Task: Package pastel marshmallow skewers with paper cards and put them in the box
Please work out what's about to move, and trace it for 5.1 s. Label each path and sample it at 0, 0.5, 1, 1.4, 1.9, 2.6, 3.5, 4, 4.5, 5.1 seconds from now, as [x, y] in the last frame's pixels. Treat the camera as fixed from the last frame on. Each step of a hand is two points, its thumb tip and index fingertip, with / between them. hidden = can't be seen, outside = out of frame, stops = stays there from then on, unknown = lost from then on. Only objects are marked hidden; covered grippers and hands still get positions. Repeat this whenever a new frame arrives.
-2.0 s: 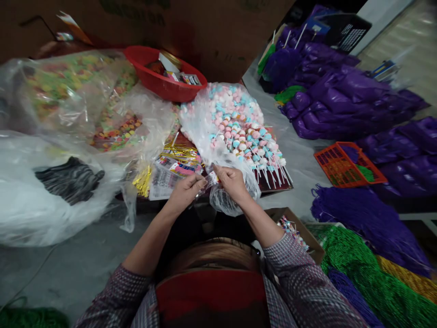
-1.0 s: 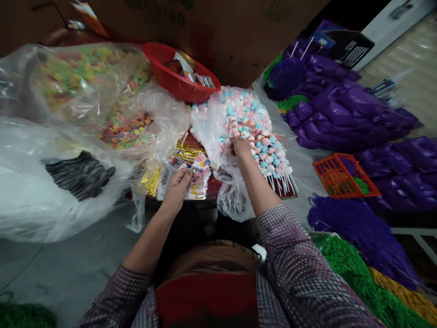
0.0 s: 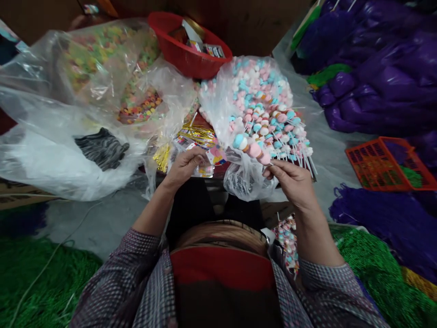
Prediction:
blue and pink marshmallow skewer: [253, 149] [250, 159] [249, 159] [251, 163] [241, 160] [234, 166] [241, 148] [251, 166] [250, 171] [255, 169]
clear printed candy wrapper: [207, 159] [212, 157] [212, 158] [215, 164] [221, 167] [225, 172] [221, 168] [212, 160] [217, 164] [218, 165]
left hand: [202, 156]/[206, 161] [207, 161]/[210, 163] [207, 159]/[210, 162] [209, 162]/[211, 166] [214, 157]/[222, 153] [220, 161]/[227, 159] [214, 167]/[214, 170] [203, 160]/[205, 162] [209, 162]/[210, 165] [209, 163]/[211, 165]
right hand: [267, 166]/[263, 165] [273, 169]/[267, 166] [276, 170]/[268, 167] [276, 169]/[269, 166] [266, 170]/[261, 165] [249, 181]/[243, 179] [230, 163]/[229, 163] [264, 181]/[258, 182] [269, 182]/[263, 181] [270, 178]/[267, 175]

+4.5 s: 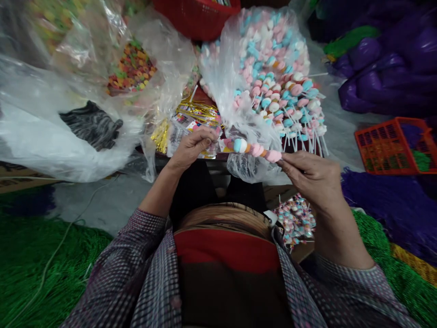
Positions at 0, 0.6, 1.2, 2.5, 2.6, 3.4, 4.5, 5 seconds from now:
blue and pink marshmallow skewer: [257, 150] [263, 148] [261, 149] [236, 144] [236, 141] [215, 128] [226, 98] [218, 107]
clear printed candy wrapper: [220, 143] [221, 144] [224, 146] [216, 117] [216, 119] [196, 107] [227, 104] [219, 113]
left hand: [212, 141]/[213, 144] [212, 141]/[214, 145] [215, 141]/[217, 145] [221, 119]/[227, 124] [227, 125]/[229, 130] [211, 105]/[219, 103] [232, 141]/[234, 146] [227, 143]/[227, 143]
right hand: [278, 162]/[271, 161] [279, 157]/[275, 154] [281, 156]/[275, 155] [250, 164]/[248, 165] [249, 162]/[246, 164] [230, 157]/[227, 155] [235, 154]/[227, 158] [235, 154]/[228, 159]

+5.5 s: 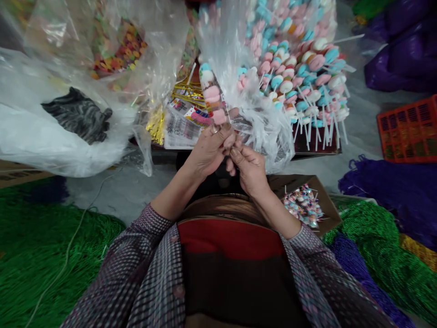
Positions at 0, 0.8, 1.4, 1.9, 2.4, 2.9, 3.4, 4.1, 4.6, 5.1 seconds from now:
blue and pink marshmallow skewer: [212, 94] [252, 127] [166, 96] [153, 100] [159, 98] [202, 98] [228, 112] [228, 98] [213, 146] [208, 146]
clear printed candy wrapper: [214, 97] [249, 126] [167, 100] [155, 103] [160, 101] [201, 101] [226, 115] [227, 102] [214, 143] [209, 143]
gold twist tie: hidden hidden hidden hidden [201, 101] [204, 124] [215, 136] [217, 124] hidden hidden
left hand: [236, 115]/[239, 111] [242, 140]/[235, 147] [179, 116]/[183, 130] [165, 116]/[172, 128] [168, 112]/[175, 126] [203, 121]/[200, 135] [214, 132]/[211, 149] [215, 116]/[216, 137] [207, 128]/[234, 136] unknown
right hand: [230, 148]/[225, 158] [235, 132]/[237, 126] [193, 102]/[199, 108] [197, 98]/[200, 106] [198, 95]/[204, 105] [205, 125]/[205, 133] [211, 136]/[220, 138] [216, 124]/[221, 132] [226, 114]/[228, 122] [225, 121]/[224, 128]

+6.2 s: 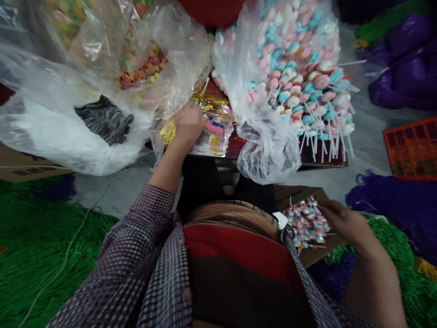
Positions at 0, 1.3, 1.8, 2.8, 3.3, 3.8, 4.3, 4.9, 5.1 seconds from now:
clear printed candy wrapper: [203, 120] [238, 138] [242, 140] [230, 129] [222, 120] [225, 126] [227, 127] [230, 143] [228, 138]
pink and white marshmallow skewer: hidden hidden hidden [331, 68] [327, 62] [284, 121] [272, 128] [266, 151] [257, 145]
left hand: [208, 113]/[202, 115] [237, 138]/[227, 140] [238, 137]/[225, 150] [227, 131]/[225, 135] [220, 119]/[220, 126] [220, 123]/[220, 129] [222, 128]/[225, 133] [230, 134]/[228, 141] [232, 131]/[228, 139]

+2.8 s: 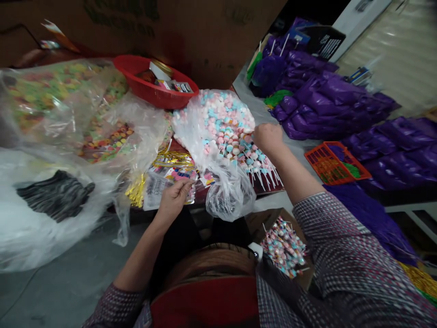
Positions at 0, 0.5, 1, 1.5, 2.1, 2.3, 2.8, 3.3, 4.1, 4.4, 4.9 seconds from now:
clear printed candy wrapper: [195, 179] [187, 175] [189, 180] [191, 181] [196, 193] [194, 188] [196, 193] [199, 194] [204, 195] [206, 196] [200, 206]
pink and white marshmallow skewer: [251, 133] [246, 132] [231, 172] [224, 176] [226, 194] [219, 189] [218, 192] [220, 196] [223, 198] [220, 200] [213, 208]
left hand: [192, 183]/[192, 185] [184, 176]/[186, 178] [184, 180]/[186, 181] [186, 183]/[190, 185] [194, 186]/[194, 190] [196, 183]/[195, 188] [202, 185]/[191, 193] [205, 187]/[196, 194] [212, 190]/[202, 194] [213, 192]/[203, 196] [212, 196]/[211, 198]
right hand: [255, 132]/[256, 132] [261, 138]/[258, 139] [258, 184]/[254, 181] [252, 190]/[249, 187] [253, 192]/[249, 191] [245, 193]/[241, 191] [241, 195]/[239, 193] [244, 198]/[241, 196] [247, 203]/[247, 209] [245, 203]/[245, 206] [238, 206]/[233, 202]

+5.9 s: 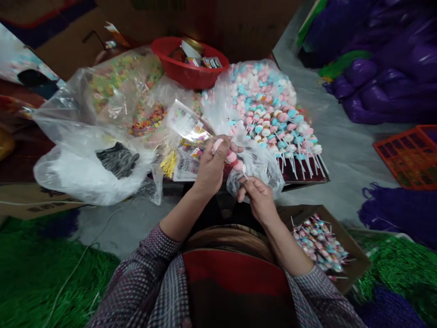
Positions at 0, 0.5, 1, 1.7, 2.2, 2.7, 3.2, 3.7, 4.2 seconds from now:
clear printed candy wrapper: [193, 127] [197, 120] [204, 133] [198, 132] [197, 126] [192, 134] [201, 138] [205, 145] [212, 154]
pink and white marshmallow skewer: [230, 156] [222, 161] [231, 157] [221, 160] [215, 152] stops
left hand: [226, 139]/[230, 143] [216, 137]/[220, 141] [230, 154]/[233, 146] [212, 131]/[220, 140] [227, 145]/[226, 158] [211, 135]/[216, 136] [216, 155]/[222, 150] [230, 153]/[227, 160] [225, 149]/[226, 147]
right hand: [245, 180]/[237, 182] [240, 183]/[233, 188] [244, 182]/[241, 183] [242, 182]/[238, 190] [234, 178]/[233, 181] [233, 181]/[232, 181] [237, 178]/[232, 184] [232, 178]/[228, 186] [233, 178]/[230, 189]

